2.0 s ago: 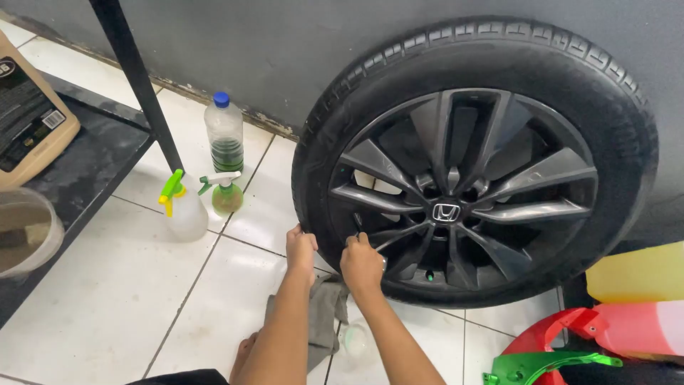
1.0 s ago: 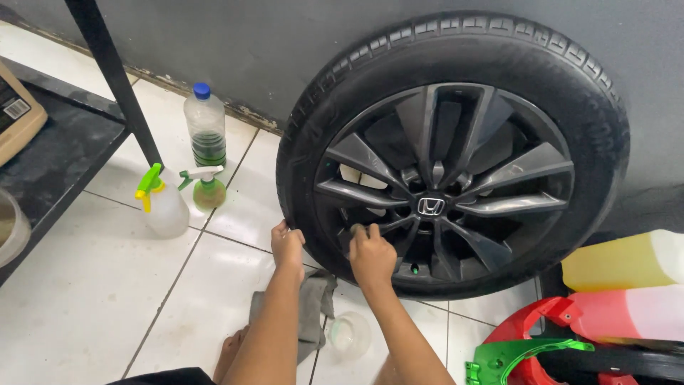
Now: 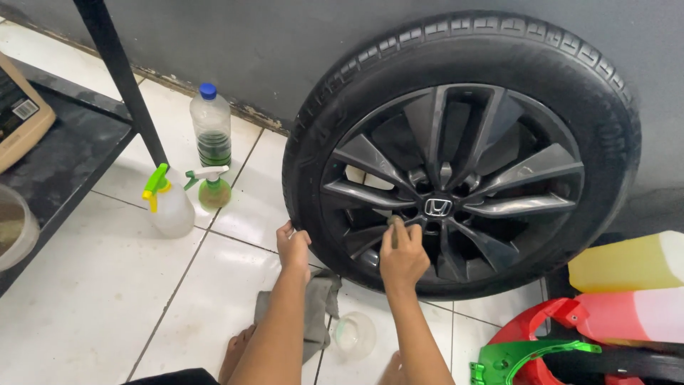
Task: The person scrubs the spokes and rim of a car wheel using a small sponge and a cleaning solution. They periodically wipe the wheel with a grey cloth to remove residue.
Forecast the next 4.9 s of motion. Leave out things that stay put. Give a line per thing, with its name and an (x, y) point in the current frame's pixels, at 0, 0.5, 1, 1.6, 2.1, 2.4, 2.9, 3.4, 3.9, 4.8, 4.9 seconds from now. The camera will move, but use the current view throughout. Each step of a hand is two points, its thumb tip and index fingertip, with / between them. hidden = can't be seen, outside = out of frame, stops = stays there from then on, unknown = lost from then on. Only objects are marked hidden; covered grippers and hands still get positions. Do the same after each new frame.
small olive-grey sponge: (394, 227) (390, 228) (380, 231) (358, 248) (350, 249) (381, 235) (377, 243) (386, 237) (388, 235) (406, 234) (392, 240)
left hand: (308, 242)/(292, 224) (309, 245)/(290, 225) (316, 249)/(291, 225) (316, 247)/(293, 224) (317, 248)/(292, 226) (323, 245)/(294, 224) (315, 226)/(288, 224) stops
right hand: (395, 228)/(395, 223) (389, 229)/(390, 228) (381, 237)/(380, 230) (360, 254)/(357, 248) (351, 256)/(350, 250) (381, 234)/(382, 230) (374, 240)/(378, 235) (383, 235)/(387, 231) (386, 232)/(390, 228) (402, 230)/(404, 229) (389, 238)/(391, 237)

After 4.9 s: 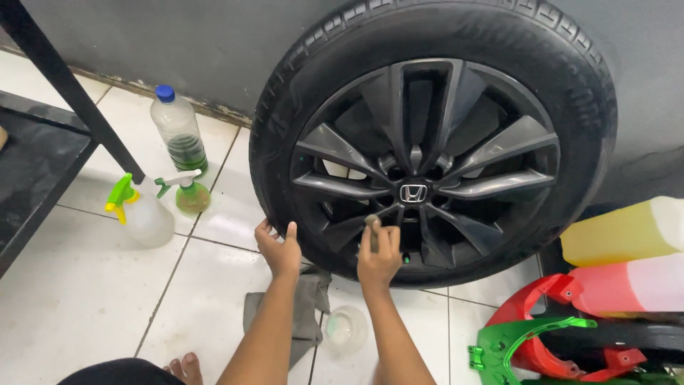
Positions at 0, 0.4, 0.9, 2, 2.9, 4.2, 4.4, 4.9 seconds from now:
small olive-grey sponge: (373, 231) (365, 232) (347, 230) (332, 255) (377, 224) (402, 222) (391, 237) (384, 239)
left hand: (291, 223)/(268, 221) (293, 224)/(270, 222) (293, 224)/(270, 222) (291, 223)/(269, 221) (291, 225)/(267, 222) (289, 225)/(265, 223) (290, 224)/(266, 222) (298, 227)/(297, 228)
right hand: (370, 228)/(371, 227) (362, 231)/(363, 230) (346, 233)/(347, 230) (331, 257)/(332, 255) (373, 221)/(375, 222) (397, 219)/(400, 222) (387, 235)/(388, 237) (382, 239)/(382, 238)

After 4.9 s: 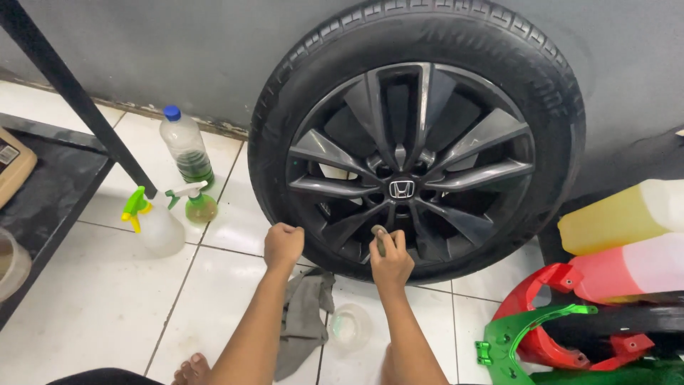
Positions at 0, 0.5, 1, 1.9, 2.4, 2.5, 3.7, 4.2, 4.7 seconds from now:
small olive-grey sponge: (379, 238) (371, 249) (366, 254) (372, 247) (371, 248) (373, 253) (384, 239) (382, 238) (379, 244)
left hand: (297, 231)/(297, 232) (343, 250)/(345, 214) (340, 252)/(347, 217) (336, 254)/(344, 217) (337, 252)/(345, 216) (336, 252)/(345, 216) (336, 247)/(343, 218) stops
right hand: (378, 239)/(378, 237) (373, 252)/(372, 248) (368, 258)/(368, 254) (373, 250)/(373, 247) (371, 252)/(371, 245) (372, 247)/(373, 243) (392, 231)/(387, 235) (391, 232)/(385, 234) (389, 240)/(385, 242)

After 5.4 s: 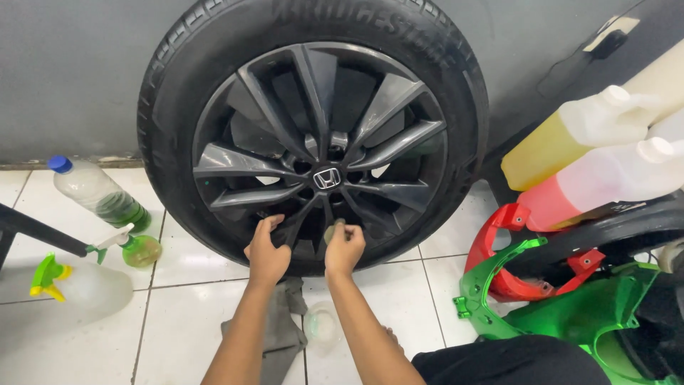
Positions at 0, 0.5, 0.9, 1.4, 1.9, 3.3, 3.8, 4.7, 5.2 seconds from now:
small olive-grey sponge: (332, 232) (336, 230) (337, 229) (340, 228) (333, 265) (332, 325) (331, 330) (330, 327) (330, 321)
left hand: (282, 251)/(285, 218) (282, 250)/(285, 217) (282, 253)/(285, 216) (286, 260)/(286, 216) (297, 314)/(292, 281) (331, 349)/(318, 303) (331, 350)/(319, 303) (331, 351)/(319, 305) (328, 354)/(310, 298)
right hand: (341, 226)/(339, 229) (342, 224)/(340, 226) (341, 224)/(339, 227) (343, 222)/(342, 227) (324, 250)/(328, 260) (336, 329)/(333, 324) (333, 333)/(333, 329) stops

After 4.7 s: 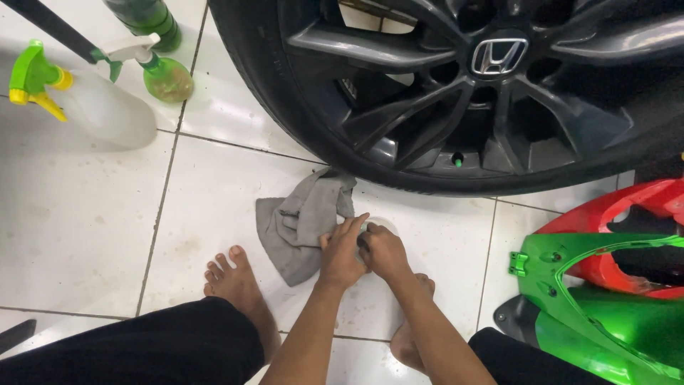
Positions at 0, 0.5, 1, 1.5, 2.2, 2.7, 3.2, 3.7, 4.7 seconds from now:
small olive-grey sponge: (366, 238) (376, 239) (524, 165) (509, 153) (503, 143) (510, 150) (516, 147) (508, 141) (494, 121)
left hand: (368, 269)/(366, 216) (364, 272)/(360, 208) (405, 217)/(417, 207) (388, 153)/(389, 94) (399, 160)/(405, 94) stops
right hand: (364, 249)/(364, 243) (374, 253)/(372, 245) (532, 160)/(523, 149) (513, 147)/(518, 138) (499, 139)/(496, 129) (509, 149)/(507, 145) (506, 146)/(504, 141) (504, 140)/(506, 135) (494, 124)/(496, 110)

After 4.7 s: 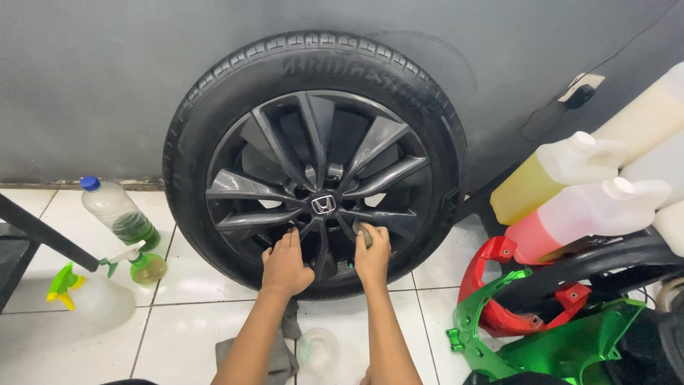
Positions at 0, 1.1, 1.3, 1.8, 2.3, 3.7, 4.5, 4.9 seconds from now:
small olive-grey sponge: (362, 232) (380, 244) (358, 233) stops
right hand: (362, 234)/(362, 226) (378, 245)/(382, 241) (354, 232)/(355, 226) (359, 235)/(360, 229) (361, 232)/(364, 226) (354, 232)/(357, 226) (363, 230)/(365, 225) (359, 229)/(361, 224)

